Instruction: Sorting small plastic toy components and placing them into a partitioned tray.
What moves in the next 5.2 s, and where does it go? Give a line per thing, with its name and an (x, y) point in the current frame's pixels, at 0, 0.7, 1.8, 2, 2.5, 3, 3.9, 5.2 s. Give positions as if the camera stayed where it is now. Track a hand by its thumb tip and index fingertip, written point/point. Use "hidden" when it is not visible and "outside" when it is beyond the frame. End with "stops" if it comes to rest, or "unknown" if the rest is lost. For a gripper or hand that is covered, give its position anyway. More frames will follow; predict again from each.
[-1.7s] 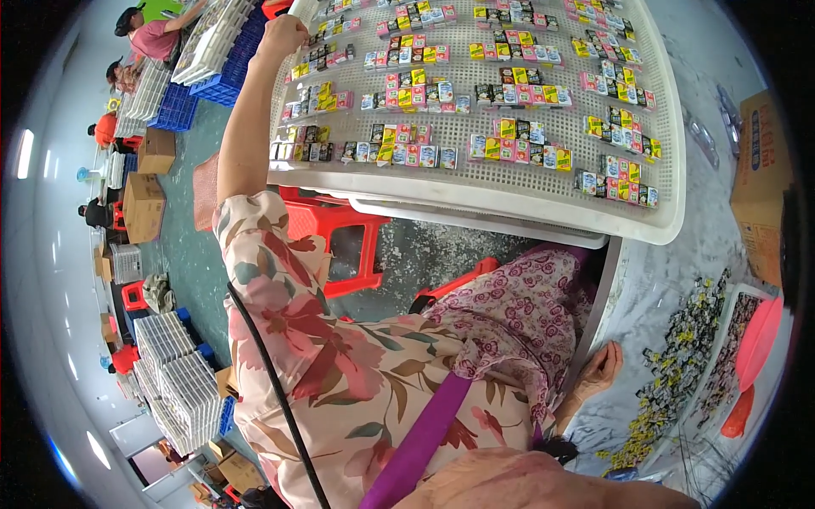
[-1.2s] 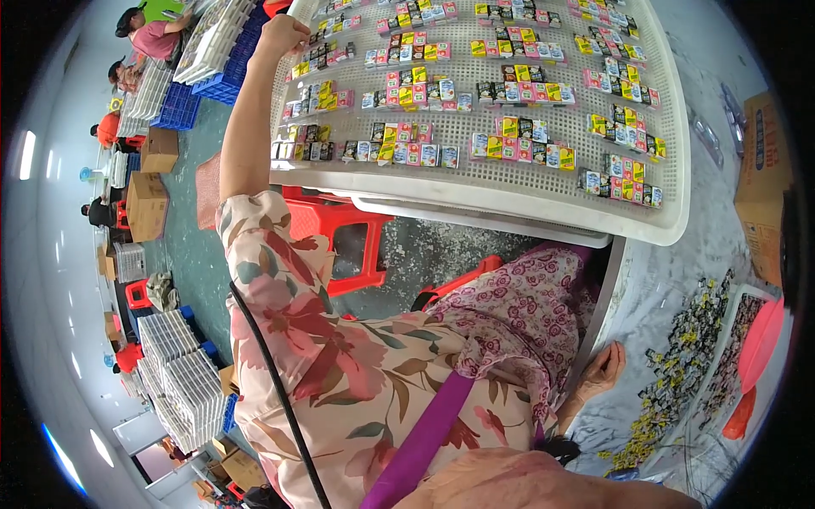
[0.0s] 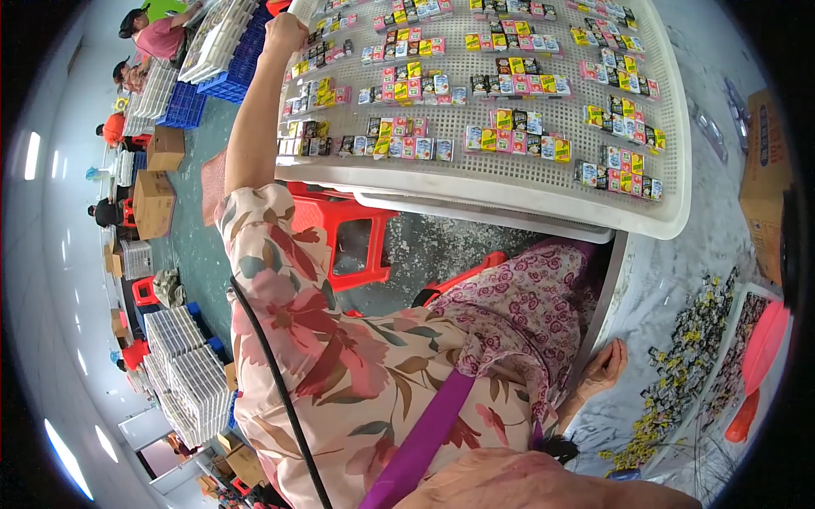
left hand: (304, 36)/(306, 35) (296, 32)/(294, 26) (314, 39)/(320, 31) (316, 39)/(319, 30) (312, 41)/(318, 33) (311, 48)/(317, 42) (739, 200)/(741, 192) (749, 245)/(751, 247)
right hand: (610, 347)/(616, 343) (612, 345)/(616, 340) (363, 23)/(339, 27) (351, 25)/(324, 36) (342, 34)/(334, 33) (333, 37)/(322, 36) outside (704, 433)/(700, 441)

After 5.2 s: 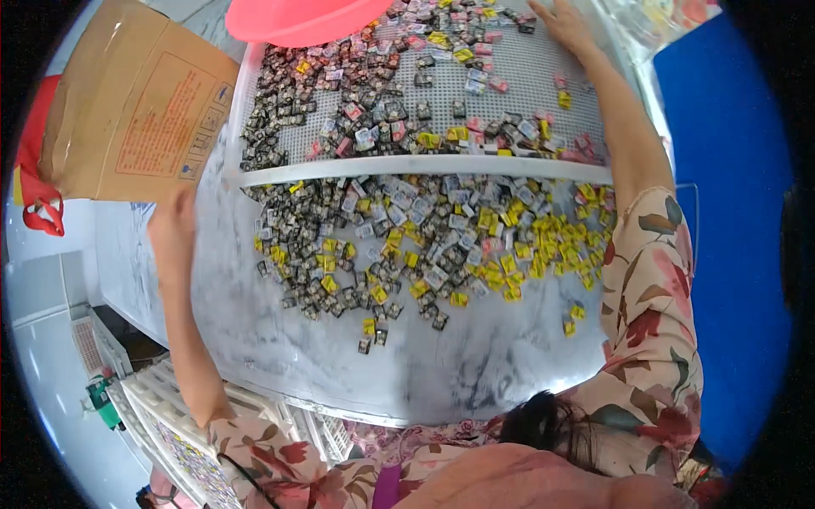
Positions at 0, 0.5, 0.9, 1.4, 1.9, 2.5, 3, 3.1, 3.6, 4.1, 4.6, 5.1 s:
white perforated tray of loose toy pieces: (427, 83) (427, 83) (427, 83) (427, 83) (427, 83) (427, 83) (427, 83) (427, 83) (443, 63) (429, 46) outside (435, 29)
left hand: (193, 199)/(193, 187) (441, 21)/(430, 6) (487, 82)/(467, 72) (534, 104)/(514, 93) (530, 98)/(505, 97) (497, 85)/(474, 68) (530, 124)/(505, 126) (533, 157)/(512, 151) (442, 132)/(476, 110) (443, 113)/(468, 91) (446, 43)/(479, 20) (447, 96)/(474, 73)
right hand: (531, 4)/outside (448, 22)/(435, 13) (488, 69)/(484, 61) (551, 94)/(563, 94) (522, 88)/(517, 102) (575, 50)/(573, 47) (526, 102)/(518, 107) (531, 127)/(524, 127) (578, 168)/(581, 150) (507, 208)/(514, 191) (522, 89)/(522, 85) (541, 129)/(543, 123)

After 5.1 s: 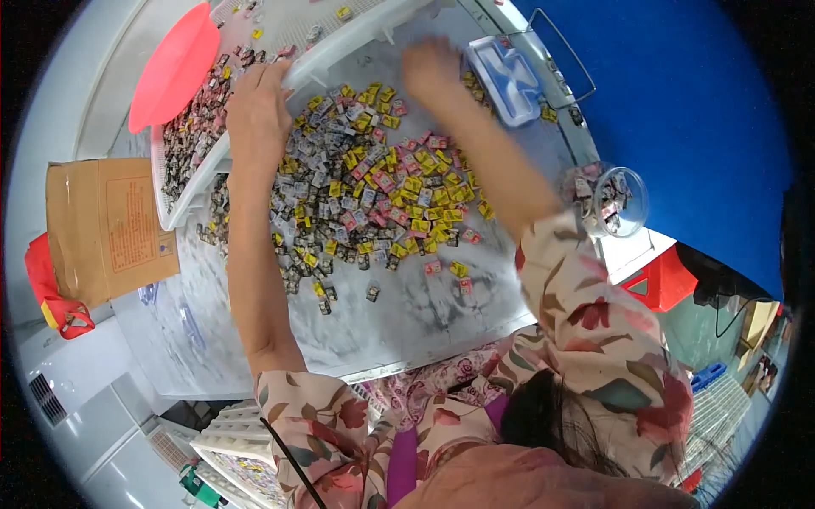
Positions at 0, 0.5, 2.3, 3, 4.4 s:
clear plastic blister tray: hidden hidden (188, 319) (215, 300) hidden
left hand: (284, 86)/(289, 61) (291, 52)/(297, 24) (202, 325)/(202, 328) (218, 300)/(212, 301) (408, 265)/(408, 256)
right hand: (414, 56)/(418, 50) (466, 17)/(481, 3) (440, 180)/(434, 144) (486, 273)/(485, 259) (470, 261)/(460, 251)

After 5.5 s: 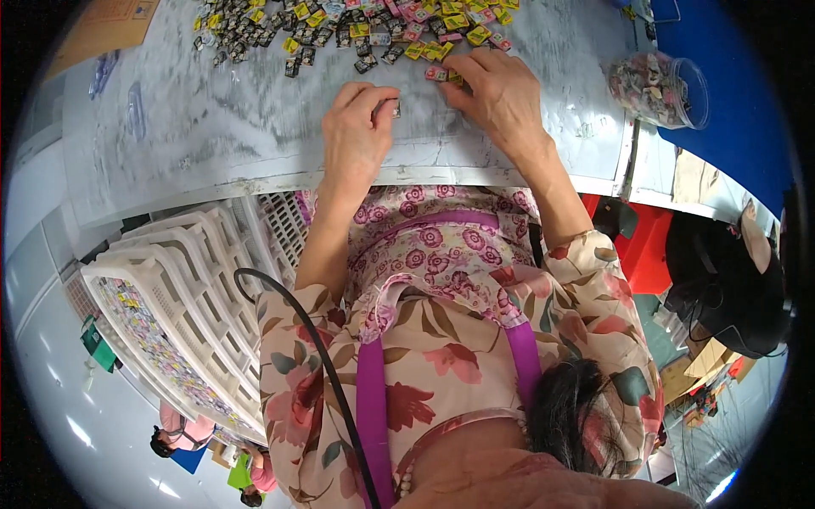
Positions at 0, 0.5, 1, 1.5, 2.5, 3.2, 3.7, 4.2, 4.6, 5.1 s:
short row of black, pink and yellow toy pieces: hidden hidden hidden (398, 118) (406, 133) stops
long row of black, yellow and pink toy pieces: hidden hidden hidden hidden hidden hidden hidden (397, 107) (366, 82) (387, 91)
left hand: (393, 101)/(393, 92) (420, 94)/(424, 69) (435, 78)/(436, 65) (398, 129)/(404, 91) (378, 102)/(374, 79) (398, 62)/(400, 44) (412, 60)/(419, 42) (400, 116)/(391, 91) (378, 85)/(366, 65) (381, 95)/(364, 72)
right hand: (449, 84)/(454, 64) (445, 91)/(444, 70) (464, 101)/(467, 78) (414, 129)/(413, 102) (427, 102)/(412, 83) (478, 59)/(477, 32) (450, 68)/(447, 38) (459, 85)/(453, 59) (407, 77)/(393, 56) (429, 100)/(406, 60)

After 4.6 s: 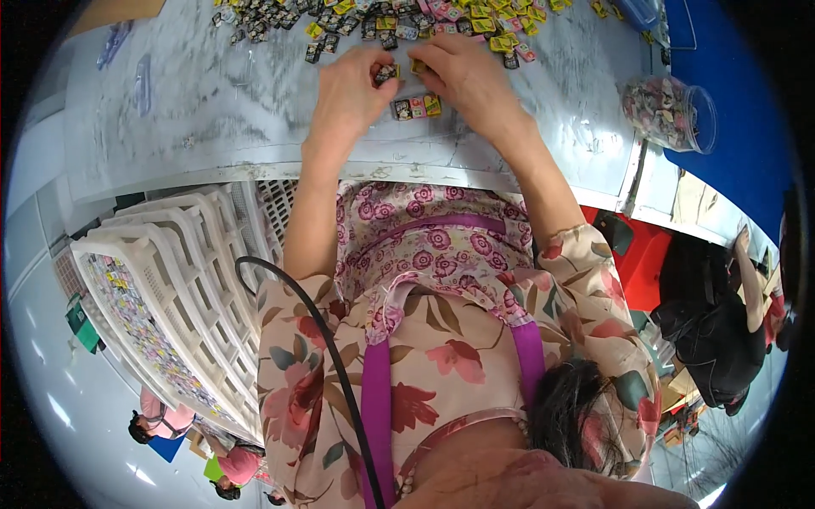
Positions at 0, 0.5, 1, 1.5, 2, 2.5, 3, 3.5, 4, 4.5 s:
long row of black, yellow and pink toy pieces: (388, 74) (411, 85) (412, 86) (395, 87) (413, 87) (413, 87) (408, 88) (409, 87) (409, 87) (398, 87)
left hand: (396, 80)/(386, 59) (398, 89)/(383, 65) (400, 95)/(401, 69) (386, 92)/(387, 70) (419, 55)/(418, 35) (393, 56)/(390, 37) (371, 97)/(373, 73) (368, 51)/(371, 28) (352, 54)/(348, 34) (365, 97)/(365, 72)
right hand: (426, 75)/(416, 52) (446, 100)/(430, 57) (450, 101)/(442, 68) (418, 101)/(407, 71) (479, 59)/(474, 39) (466, 69)/(464, 51) (463, 93)/(458, 68) (495, 87)/(498, 60) (468, 92)/(463, 65) (473, 85)/(469, 64)

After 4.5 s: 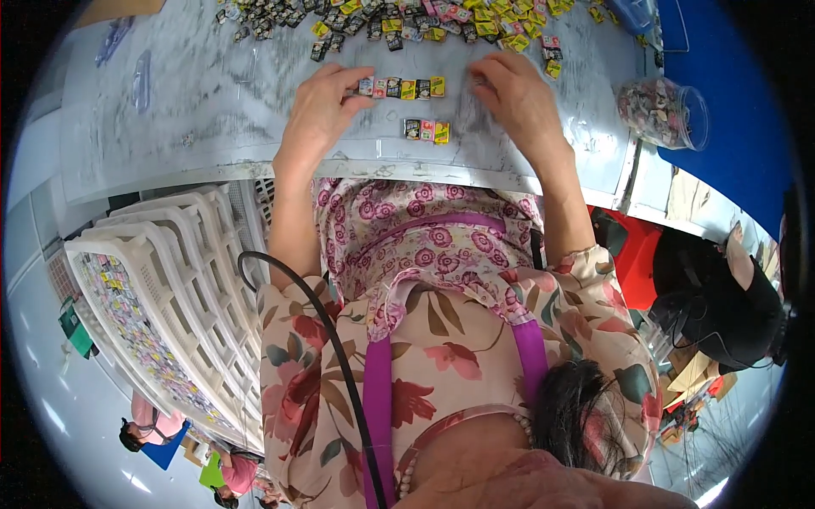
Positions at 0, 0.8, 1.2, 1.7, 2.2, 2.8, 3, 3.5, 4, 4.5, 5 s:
clear plastic blister tray: (425, 139) (425, 139) (425, 139) (425, 139) (425, 139) (425, 139) (425, 139) (425, 139) (425, 139) (435, 130) (330, 167)
short row of black, pink and yellow toy pieces: (427, 130) (427, 130) (427, 130) (427, 130) (427, 130) (427, 130) (427, 130) (427, 130) (427, 130) (423, 128) (283, 211)
long row of black, yellow and pink toy pieces: (402, 88) (403, 88) (412, 87) (411, 86) (415, 125) (424, 147) (425, 143) (426, 143) (428, 145) (435, 136) (338, 168)
left hand: (370, 97)/(370, 73) (379, 100)/(379, 72) (382, 100)/(380, 75) (391, 100)/(391, 72) (389, 133)/(392, 109) (400, 155)/(404, 131) (398, 152)/(398, 126) (396, 165)/(391, 137) (420, 169)/(413, 111) (423, 143)/(440, 93) (335, 177)/(325, 134)
right hand: (475, 88)/(472, 68) (425, 5)/outside (463, 101)/(457, 74) (438, 96)/(436, 70) (443, 137)/(441, 110) (450, 159)/(451, 137) (449, 160)/(450, 133) (452, 190)/(456, 141) (464, 175)/(466, 130) (458, 139)/(455, 100) (386, 142)/(354, 91)

